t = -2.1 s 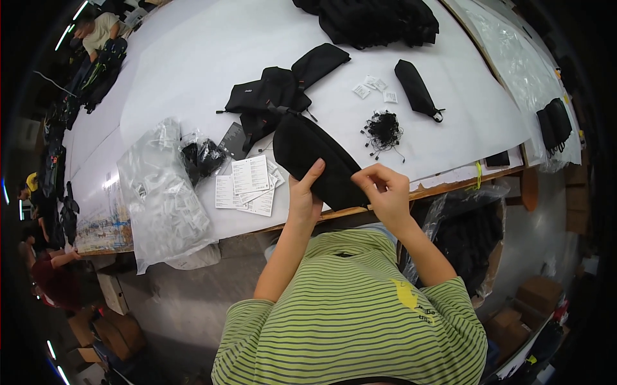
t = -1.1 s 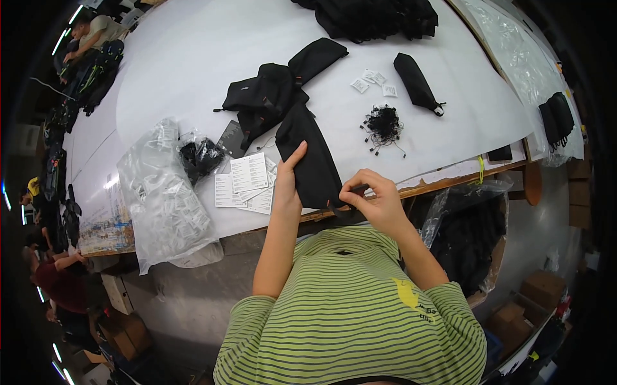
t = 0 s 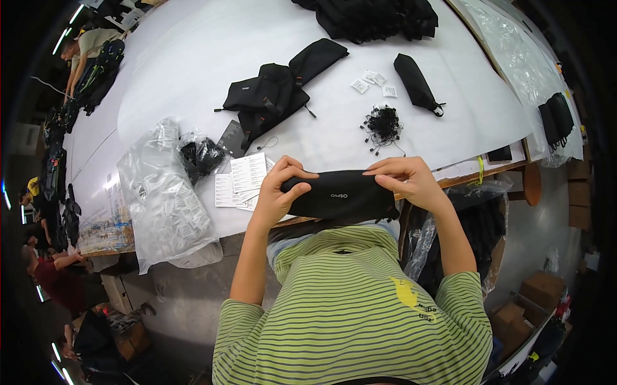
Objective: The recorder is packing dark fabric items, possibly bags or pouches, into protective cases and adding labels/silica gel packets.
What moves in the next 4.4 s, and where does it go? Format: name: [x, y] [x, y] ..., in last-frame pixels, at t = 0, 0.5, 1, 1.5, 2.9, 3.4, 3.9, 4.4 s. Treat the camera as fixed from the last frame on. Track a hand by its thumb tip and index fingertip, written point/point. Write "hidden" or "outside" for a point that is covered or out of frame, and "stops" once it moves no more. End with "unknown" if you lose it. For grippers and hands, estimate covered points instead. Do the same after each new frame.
black zippered pouch with wrist loop: [339, 194] [329, 169] [321, 136] [322, 148] [315, 193] [308, 173] [286, 167] [280, 164]
left hand: [312, 187]/[308, 176] [256, 150]/[268, 146] [354, 190]/[348, 182] [319, 174]/[314, 172] [331, 197]/[326, 194] [306, 181]/[293, 174] [292, 183]/[293, 169] [290, 175]/[283, 162]
right hand: [379, 177]/[373, 178] [365, 156]/[360, 159] [358, 139]/[350, 145] [355, 144]/[351, 149] [342, 200]/[348, 198] [325, 200]/[325, 179] [320, 192]/[316, 173] [327, 184]/[324, 180]

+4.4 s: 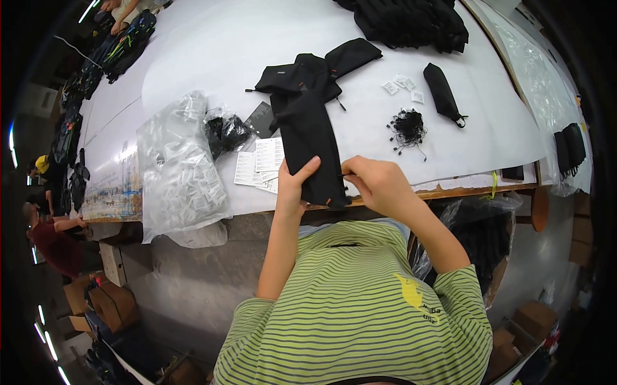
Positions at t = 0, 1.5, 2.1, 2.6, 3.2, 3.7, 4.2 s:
black zippered pouch with wrist loop: [310, 146] [322, 152] [306, 145] [277, 135] [277, 136] [285, 140] [292, 146]
left hand: [318, 159]/[311, 147] [321, 154]/[326, 147] [297, 143]/[308, 136] [266, 140]/[284, 141] [268, 147]/[280, 134] [273, 151]/[284, 138] [293, 154]/[295, 142]
right hand: [354, 172]/[352, 167] [347, 194]/[345, 187] [339, 195]/[342, 186] [349, 201]/[354, 198] [340, 195]/[341, 187] [364, 187]/[354, 164] [340, 195]/[333, 178]

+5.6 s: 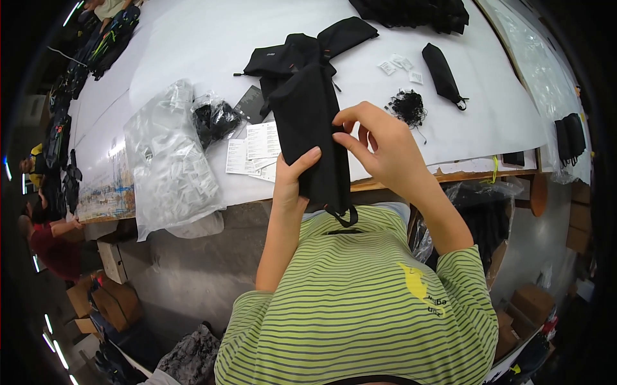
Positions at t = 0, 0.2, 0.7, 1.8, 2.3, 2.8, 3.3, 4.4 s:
black zippered pouch with wrist loop: [312, 138] [304, 135] [292, 123] [431, 73] [439, 67] stops
printed hang tag with dark back: [262, 140] [262, 140] [262, 140] [262, 140] [262, 140] [267, 139] [265, 137] [333, 132]
thin black tag string: hidden hidden hidden hidden hidden [431, 132] [435, 119] [380, 139]
left hand: [318, 150]/[316, 131] [307, 140]/[304, 126] [283, 129]/[292, 119] [267, 141]/[252, 131] [261, 165]/[240, 154] [266, 151]/[240, 140] [255, 149]/[247, 149] [347, 146]/[332, 127]
right hand: [342, 134]/[347, 118] [343, 151]/[343, 144] [340, 177]/[327, 154] [455, 89]/[455, 83] [435, 100]/[441, 93] [429, 134]/[432, 135] [447, 127]/[446, 122] [380, 148]/[387, 149]

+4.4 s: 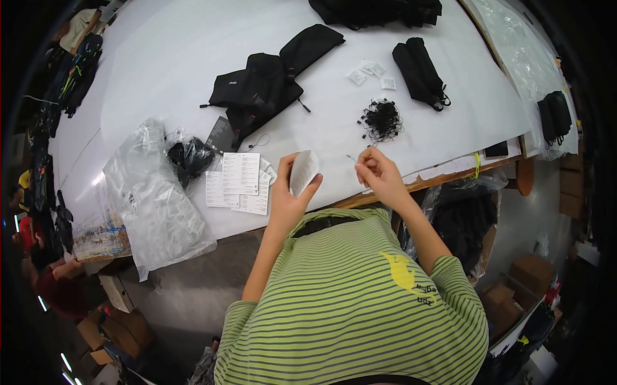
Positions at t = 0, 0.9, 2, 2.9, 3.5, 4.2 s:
black zippered pouch with wrist loop: [230, 90] [230, 90] [230, 90] [267, 139] [262, 141] [263, 148]
printed hang tag with dark back: [304, 172] [315, 196] [311, 151] [312, 156] [312, 159] hidden
thin black tag string: [355, 160] [329, 175] [322, 154] hidden hidden hidden
left hand: [320, 177]/[304, 159] [309, 176]/[315, 178] [270, 109]/[269, 110] [296, 171]/[300, 162] [290, 168]/[293, 168] [315, 172]/[315, 172]
right hand: [355, 169]/[362, 169] [330, 177]/[334, 174] [323, 153]/[321, 153] [306, 174]/[305, 170] [323, 157]/[326, 155] [318, 155]/[324, 164]

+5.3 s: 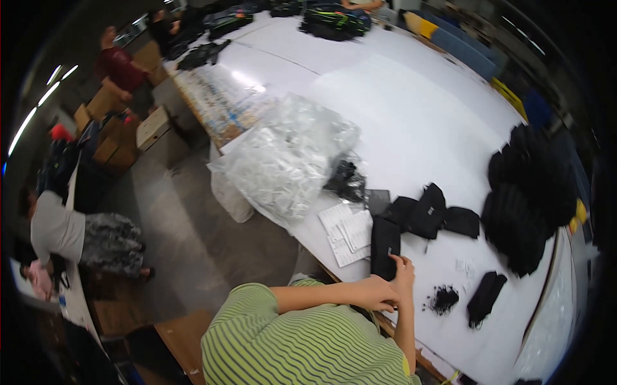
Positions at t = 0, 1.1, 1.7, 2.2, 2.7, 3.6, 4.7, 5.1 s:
black zippered pouch with wrist loop: [386, 248] [391, 268] [384, 277] [369, 293] [370, 306] [379, 309] [397, 265] [394, 285]
printed hang tag with dark back: hidden [387, 303] [411, 295] [450, 294] [434, 289] hidden hidden hidden
thin black tag string: hidden hidden [416, 274] [425, 288] [416, 311] hidden hidden hidden
left hand: [390, 310]/[393, 305] [379, 266]/[394, 263] [379, 279]/[377, 268] [364, 297]/[366, 290] [365, 310]/[365, 305] [389, 293]/[391, 287] [389, 259]/[397, 248] [404, 278]/[406, 272]
right hand: [377, 276]/[395, 257] [403, 289]/[407, 275] [406, 296]/[399, 293] [453, 309]/[449, 303] [432, 289]/[426, 284] [381, 319]/[388, 320] [403, 292]/[410, 289] [424, 291]/[418, 287]

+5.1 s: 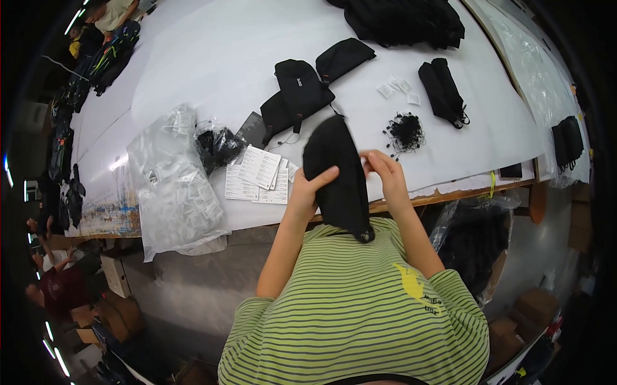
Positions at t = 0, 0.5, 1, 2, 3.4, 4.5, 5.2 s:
black zippered pouch with wrist loop: [338, 177] [336, 179] [328, 186] [298, 164] [482, 72] [440, 79] [440, 79]
left hand: [333, 167]/[333, 158] [335, 164]/[339, 162] [331, 173]/[333, 165] [276, 153]/[290, 143] [253, 190]/[224, 178] [235, 183]/[216, 172] [229, 182]/[211, 171]
right hand: [367, 155]/[358, 158] [364, 147]/[367, 144] [358, 159]/[358, 144] [337, 212]/[333, 193] [486, 95]/[491, 85] [438, 249]/[466, 250] [449, 242]/[464, 236]

